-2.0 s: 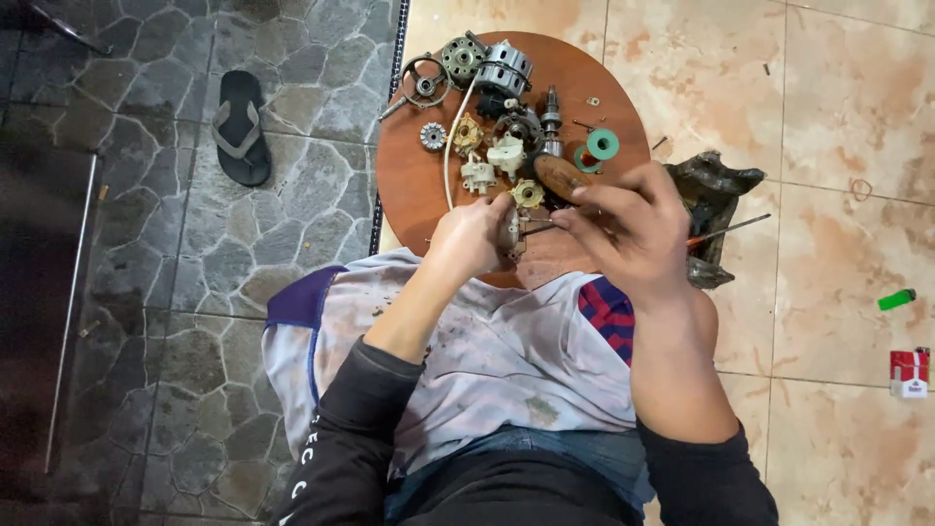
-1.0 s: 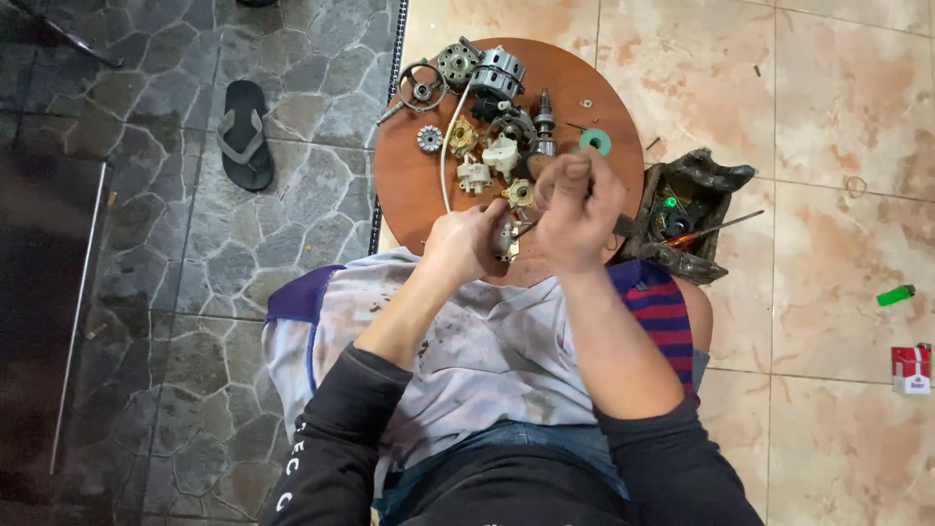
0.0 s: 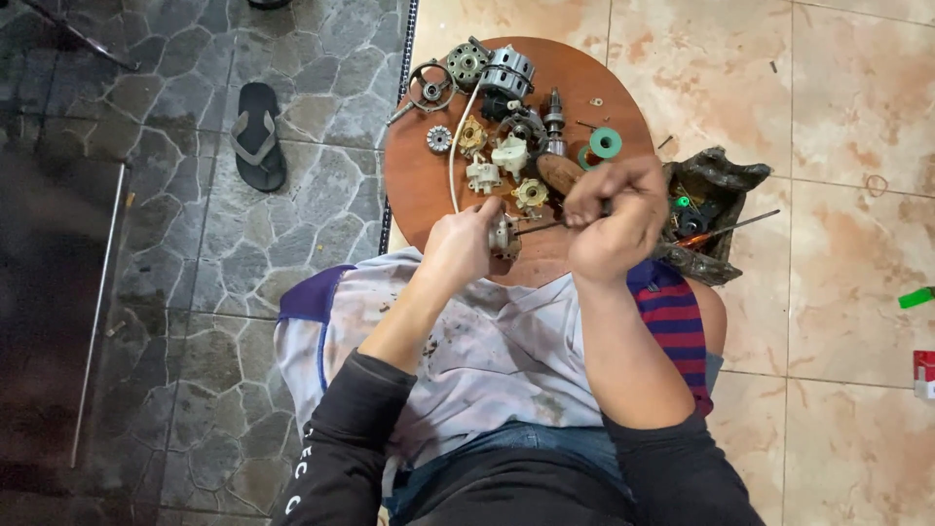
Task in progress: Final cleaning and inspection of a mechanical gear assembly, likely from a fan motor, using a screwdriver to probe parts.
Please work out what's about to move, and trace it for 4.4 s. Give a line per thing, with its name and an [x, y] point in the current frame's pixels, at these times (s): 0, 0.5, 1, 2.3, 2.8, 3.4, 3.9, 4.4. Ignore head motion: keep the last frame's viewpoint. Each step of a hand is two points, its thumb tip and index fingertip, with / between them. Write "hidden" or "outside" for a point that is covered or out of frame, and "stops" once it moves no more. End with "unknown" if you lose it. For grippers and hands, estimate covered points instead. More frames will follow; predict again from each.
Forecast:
brown-handled screwdriver: [570, 221] [555, 220] [548, 221] stops
right hand: [615, 181]/[604, 192] [583, 188]/[584, 197] [547, 187]/[504, 154] [546, 216]/[519, 203] [590, 188]/[575, 200] [585, 218]/[566, 228] [539, 209]/[524, 223] [556, 197]/[553, 204]

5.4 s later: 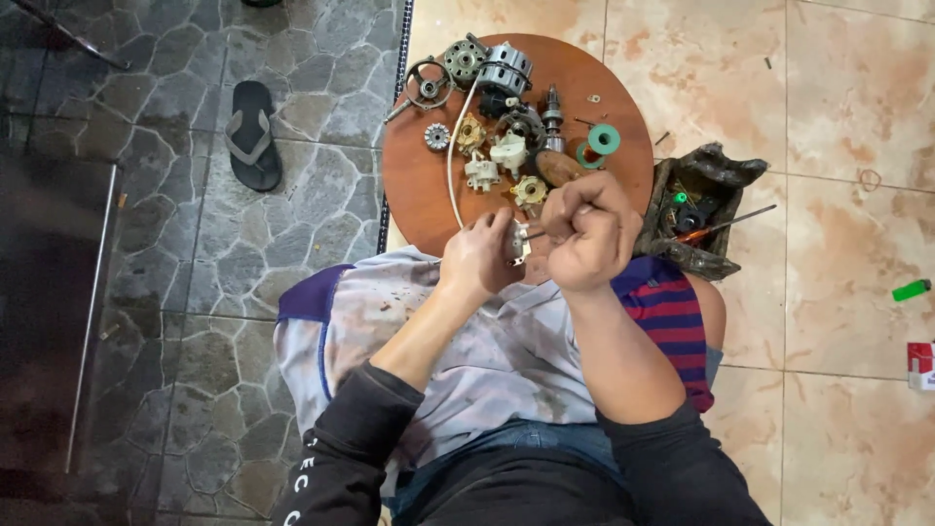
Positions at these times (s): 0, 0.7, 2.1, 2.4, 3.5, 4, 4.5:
white fan gearbox assembly with metal cover: [516, 241] [507, 243] [493, 245] [493, 252] [495, 251] [480, 240] [477, 248]
brown-handled screwdriver: [558, 231] [558, 214] [571, 227] [537, 243] [508, 220] stops
left hand: [521, 271]/[507, 224] [514, 281]/[495, 225] [510, 255]/[498, 223] [522, 252]/[483, 226] [520, 246]/[481, 230] [489, 232]/[477, 214] [487, 249]/[488, 225]
right hand: [574, 202]/[558, 215] [587, 180]/[602, 201] [587, 247]/[599, 234] [568, 266]/[574, 247] [531, 258]/[527, 246] [534, 235]/[535, 230] [530, 237]/[526, 230]

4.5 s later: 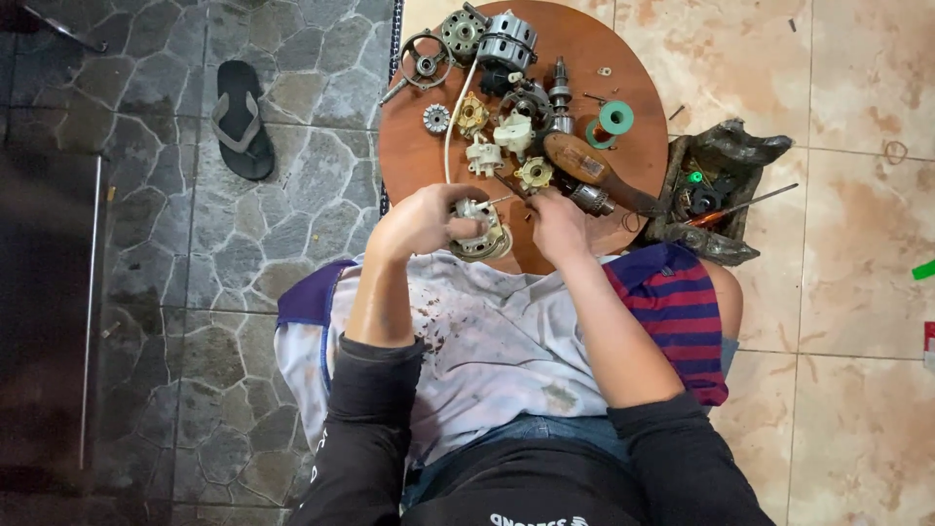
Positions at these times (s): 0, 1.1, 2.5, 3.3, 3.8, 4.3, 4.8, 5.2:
white fan gearbox assembly with metal cover: [476, 229] [485, 233] [491, 235] stops
left hand: [487, 231]/[488, 204] [502, 236]/[493, 207] [513, 233]/[487, 205] [516, 222]/[482, 202] stops
right hand: [532, 213]/[528, 206] [534, 235]/[535, 218] [541, 227]/[540, 219] [516, 240]/[511, 231] [507, 244]/[505, 244] [508, 250]/[515, 241] [511, 244]/[515, 241] [523, 247]/[527, 228]

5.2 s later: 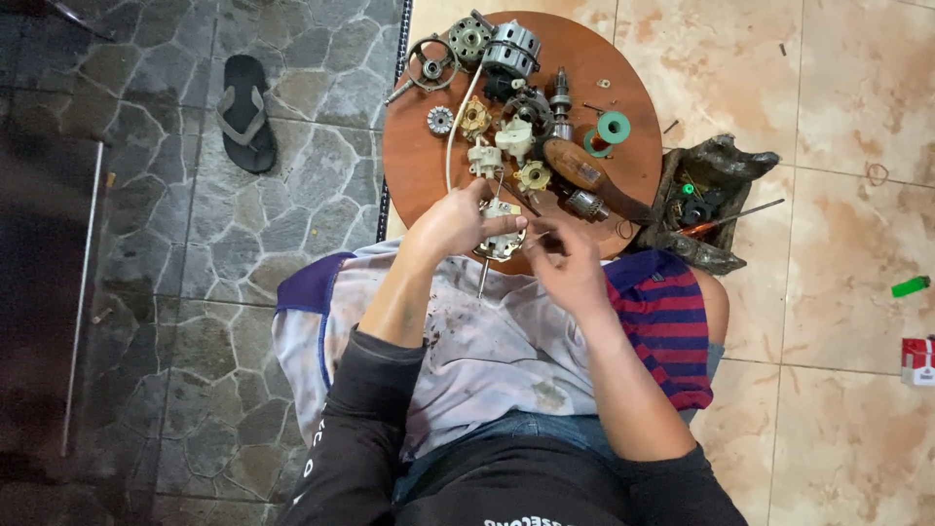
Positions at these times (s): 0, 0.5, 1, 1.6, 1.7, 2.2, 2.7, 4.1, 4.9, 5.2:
brown-handled screwdriver: [526, 206] [537, 210] [652, 215] [588, 218] [587, 217] [576, 204] [575, 212] [558, 214] stops
left hand: [527, 224]/[490, 203] [521, 231]/[487, 206] [520, 221]/[489, 202] [519, 215]/[493, 196] [519, 214]/[494, 197] [522, 211]/[495, 180] [509, 281]/[508, 208] [506, 245]/[497, 204] stops
right hand: [526, 246]/[531, 228] [567, 242]/[570, 225] [682, 185]/[680, 193] [672, 193]/[616, 212] [668, 193]/[613, 211] [622, 189]/[571, 169] [574, 200]/[573, 179] [582, 208]/[534, 174] [572, 208]/[552, 199] [543, 207]/[548, 177]

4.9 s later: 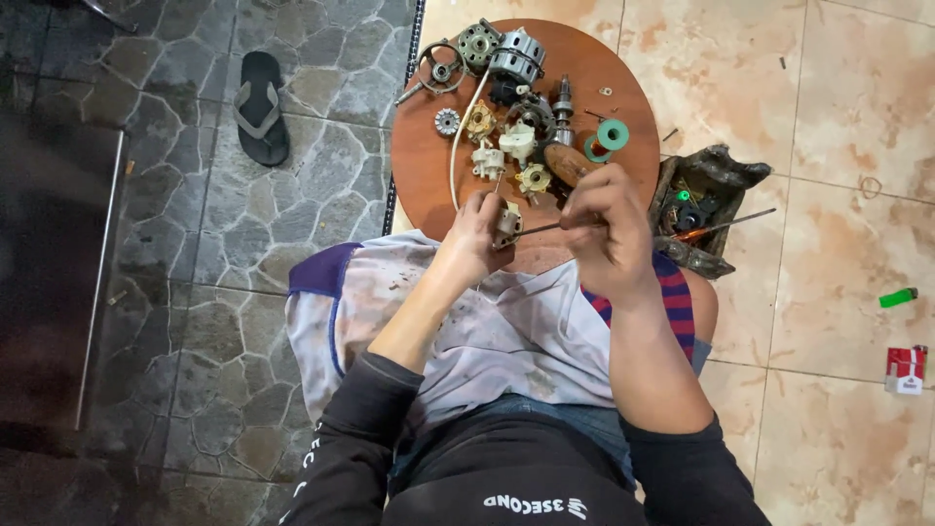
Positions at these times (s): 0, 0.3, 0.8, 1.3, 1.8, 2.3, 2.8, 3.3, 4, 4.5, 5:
brown-handled screwdriver: [567, 224] [561, 224] [564, 222] [556, 236] [562, 249] [497, 324] [503, 340] [622, 240] [577, 217] [552, 206] [555, 220]
right hand: [575, 226]/[557, 214] [548, 222]/[554, 194] [548, 224]/[540, 197] [577, 233]/[528, 219] [584, 232]/[539, 237] [533, 256]/[547, 252] [505, 346]/[501, 333] [674, 241]/[621, 253] [626, 216]/[581, 233] [548, 216]/[562, 169] [535, 219]/[541, 193]

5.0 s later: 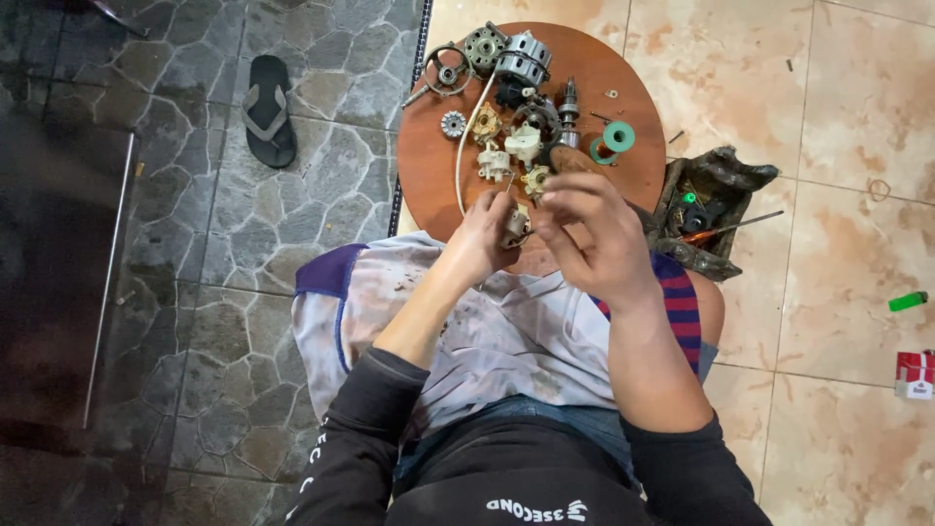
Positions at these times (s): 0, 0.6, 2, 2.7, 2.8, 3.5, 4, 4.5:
right hand: [536, 218]/[542, 192] [552, 222]/[537, 192] [585, 185]/[566, 189] [575, 221]/[540, 187] [578, 225]/[544, 191] [543, 210]/[549, 185] [542, 181]/[531, 192] [566, 148]/[528, 164]

